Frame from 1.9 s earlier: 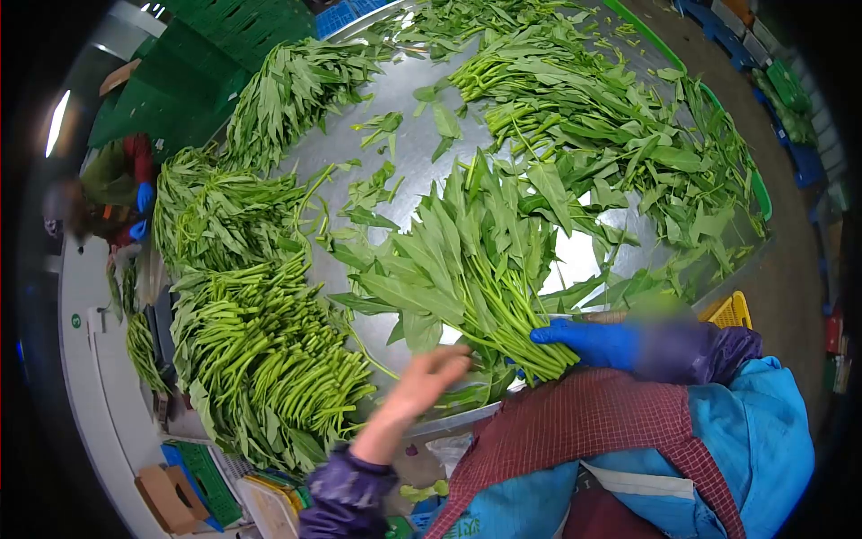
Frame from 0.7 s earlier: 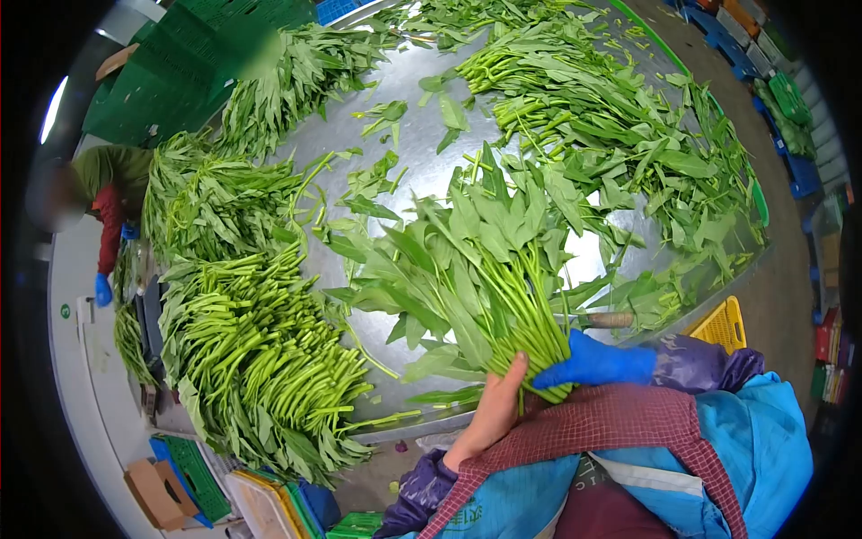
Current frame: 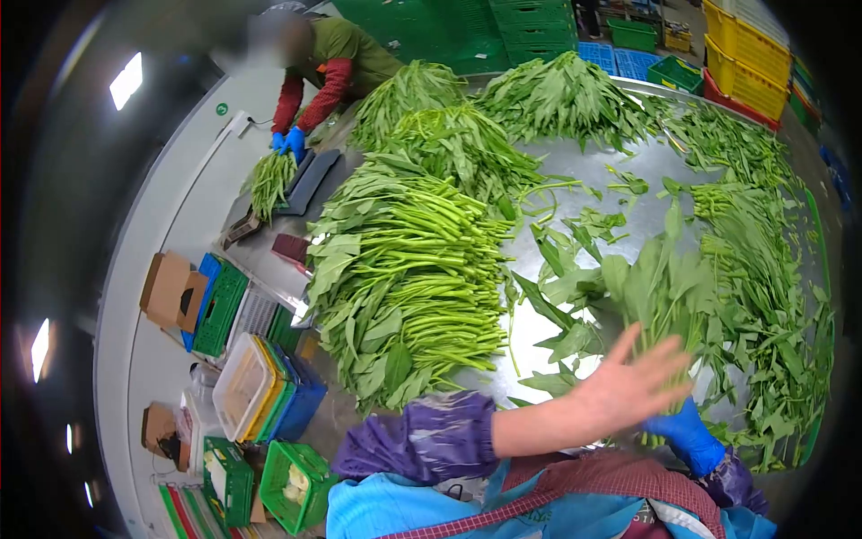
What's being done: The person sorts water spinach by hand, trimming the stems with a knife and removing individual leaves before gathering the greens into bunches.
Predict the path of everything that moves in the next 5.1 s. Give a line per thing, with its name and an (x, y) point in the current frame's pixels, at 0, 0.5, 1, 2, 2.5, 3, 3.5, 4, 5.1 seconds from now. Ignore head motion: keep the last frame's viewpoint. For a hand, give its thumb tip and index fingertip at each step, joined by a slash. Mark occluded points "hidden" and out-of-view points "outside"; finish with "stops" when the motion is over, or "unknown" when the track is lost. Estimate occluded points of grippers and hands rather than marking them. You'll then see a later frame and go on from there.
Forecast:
water spinach bunch: (663, 303) (418, 194) (467, 236) hidden hidden hidden hidden hidden hidden
water spinach bunch: hidden hidden (780, 230) (793, 192) (798, 171) (659, 340) (654, 332) (675, 340) (744, 309)
curved knife with wooden handle: (695, 424) (695, 424) (695, 424) (695, 424) (695, 424) (695, 424) hidden hidden (706, 405)
left hand: (640, 407)/(676, 381) (510, 234)/(522, 229) (424, 247)/(419, 199) unknown
right hand: (639, 428)/(644, 391) (651, 405)/(623, 378) (653, 376)/(642, 363) unknown

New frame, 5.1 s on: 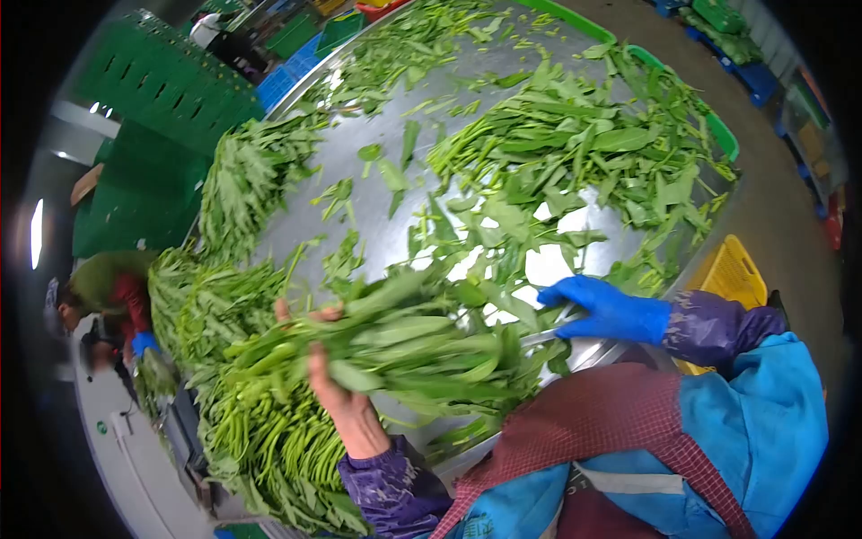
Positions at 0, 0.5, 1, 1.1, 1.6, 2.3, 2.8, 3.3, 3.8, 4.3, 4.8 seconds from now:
water spinach bunch: (391, 344) (350, 390) (444, 360) (452, 362) (471, 355) (445, 320) (458, 324) (424, 338) (413, 344) (399, 340) (414, 334)
curved knife with wooden handle: (545, 334) (547, 252) (475, 334) (476, 324) (531, 285) (609, 224) stops
left hand: (327, 345)/(294, 301) (262, 386)/(246, 343) (450, 324)/(445, 313) (464, 323)/(459, 311) (482, 323)/(479, 311) (399, 234)/(379, 227) (475, 358)/(476, 336) (415, 375)/(381, 331) (372, 381)/(361, 325) (371, 380)/(361, 329) (381, 378)/(369, 321)
right hand: (562, 339)/(542, 296) (567, 284)/(558, 267) (514, 325)/(501, 312) (507, 311)/(500, 300) (518, 263)/(512, 255) (454, 351)/(426, 288) (443, 310)/(443, 271) (513, 235)/(499, 221) (545, 257)/(528, 219) (505, 289)/(491, 267) (465, 304)/(463, 253)

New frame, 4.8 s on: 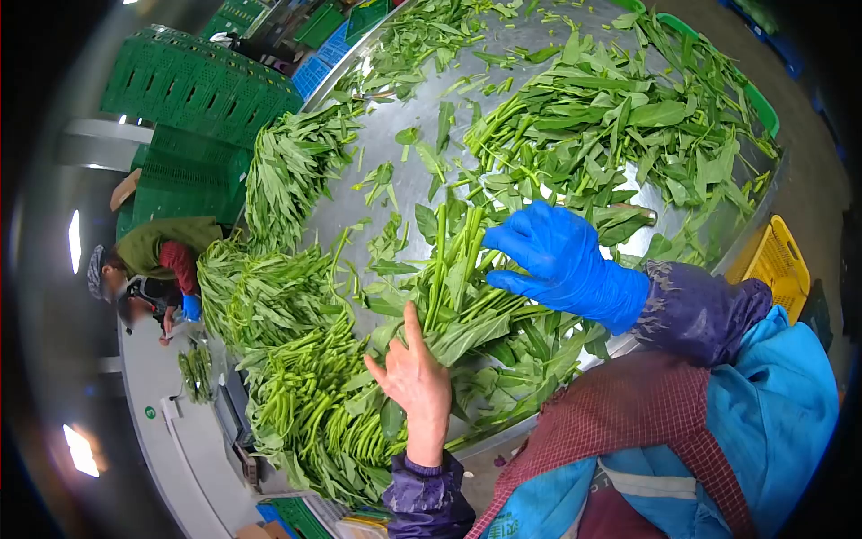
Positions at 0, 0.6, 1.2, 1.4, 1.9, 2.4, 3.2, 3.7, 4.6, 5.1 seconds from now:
water spinach bunch: (451, 317) (461, 314) (478, 328) (483, 335) (474, 339) (464, 334) (465, 325) (443, 350) (470, 360) (477, 370)
left hand: (419, 359)/(406, 304) (421, 348)/(422, 289) (430, 348)/(442, 300) (426, 355)/(440, 309) (447, 365)/(432, 323) (455, 360)/(426, 319) (468, 360)/(428, 324) (457, 375)/(437, 351) (474, 393)/(472, 376) (481, 405)/(476, 381)
right hand: (496, 288)/(493, 238) (496, 273)/(492, 248) (529, 213)/(526, 196) (566, 186)/(547, 157) (522, 234)/(521, 250) (507, 329)/(487, 295) (507, 310)/(488, 277) (579, 200)/(558, 180) (491, 304)/(501, 299) (532, 279)/(506, 266)

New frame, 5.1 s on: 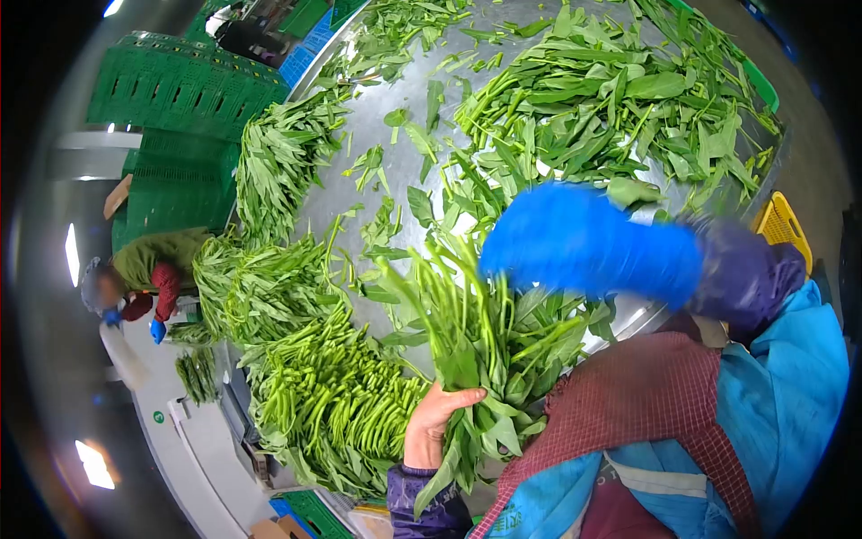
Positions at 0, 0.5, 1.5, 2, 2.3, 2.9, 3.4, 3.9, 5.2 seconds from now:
water spinach bunch: (478, 357) (511, 393) (543, 375) (529, 390) (521, 378) (530, 388) (536, 369) (529, 362) (495, 316)
left hand: (483, 394)/(477, 368) (493, 425)/(509, 407) (539, 431)/(544, 401) (521, 427)/(528, 403) (514, 429)/(519, 406) (526, 429)/(528, 400) (528, 435)/(533, 399) (512, 426)/(522, 396) (540, 390)/(536, 383)
right hand: (531, 262)/(503, 249) (501, 334)/(490, 325) (545, 110)/(536, 139) (525, 355)/(517, 347) (556, 309)/(548, 290) (531, 359)/(511, 341) (540, 274)/(488, 243) (511, 246)/(457, 206) (570, 378)/(547, 352)

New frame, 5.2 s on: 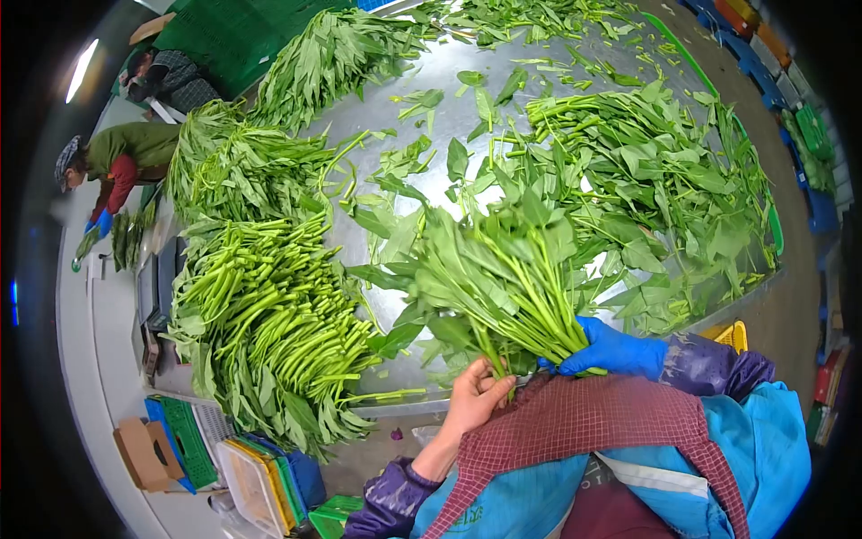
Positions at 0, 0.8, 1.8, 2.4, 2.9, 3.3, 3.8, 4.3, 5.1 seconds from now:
water spinach bunch: (501, 286) (501, 281) (502, 257) (529, 223) (538, 205) (531, 217) (521, 243) (528, 239) (554, 235)
left hand: (512, 378)/(509, 370) (521, 373)/(521, 348) (515, 333)/(499, 312) (519, 358)/(515, 351) (339, 313)/(345, 295) (468, 282)/(464, 273) (480, 289)/(481, 281) (486, 296)/(484, 297) (416, 276)/(414, 279)
right hand: (559, 371)/(538, 340) (546, 353)/(534, 328) (538, 342)/(533, 295) (541, 303)/(537, 271) (554, 314)/(543, 275) (540, 329)/(534, 270) (536, 343)/(525, 297) (538, 336)/(535, 286) (564, 338)/(563, 285)

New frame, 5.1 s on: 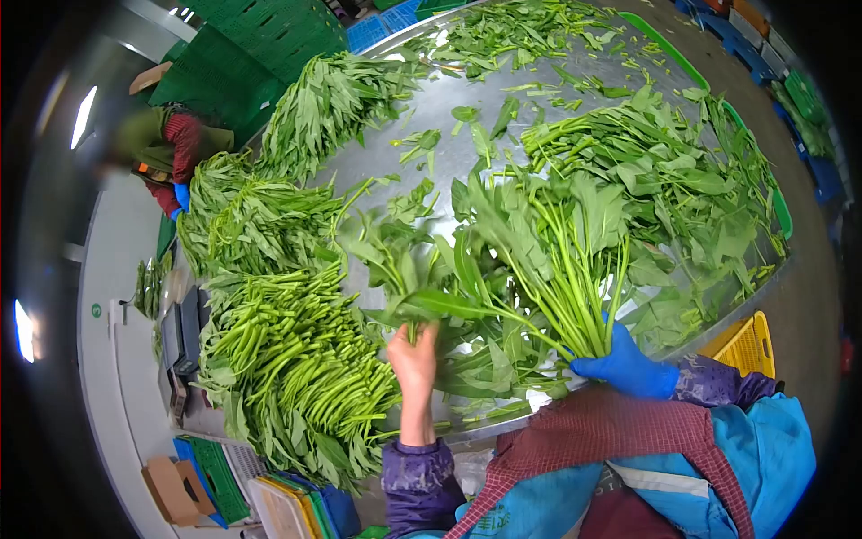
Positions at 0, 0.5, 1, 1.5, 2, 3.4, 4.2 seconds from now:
water spinach bunch: (555, 269) (558, 260) (548, 256) (547, 264) (512, 270) (206, 393) (257, 325)
left hand: (430, 320)/(428, 322) (491, 312)/(499, 310) (505, 317)/(503, 318) (487, 335)/(479, 334) (526, 351)/(539, 349) (419, 441)/(408, 426) (439, 396)/(430, 379)
right hand: (572, 367)/(568, 316) (572, 366)/(571, 311) (567, 369)/(561, 329) (569, 363)/(563, 324) (543, 359)/(535, 314) (249, 362)/(244, 344) (518, 202)/(506, 168)

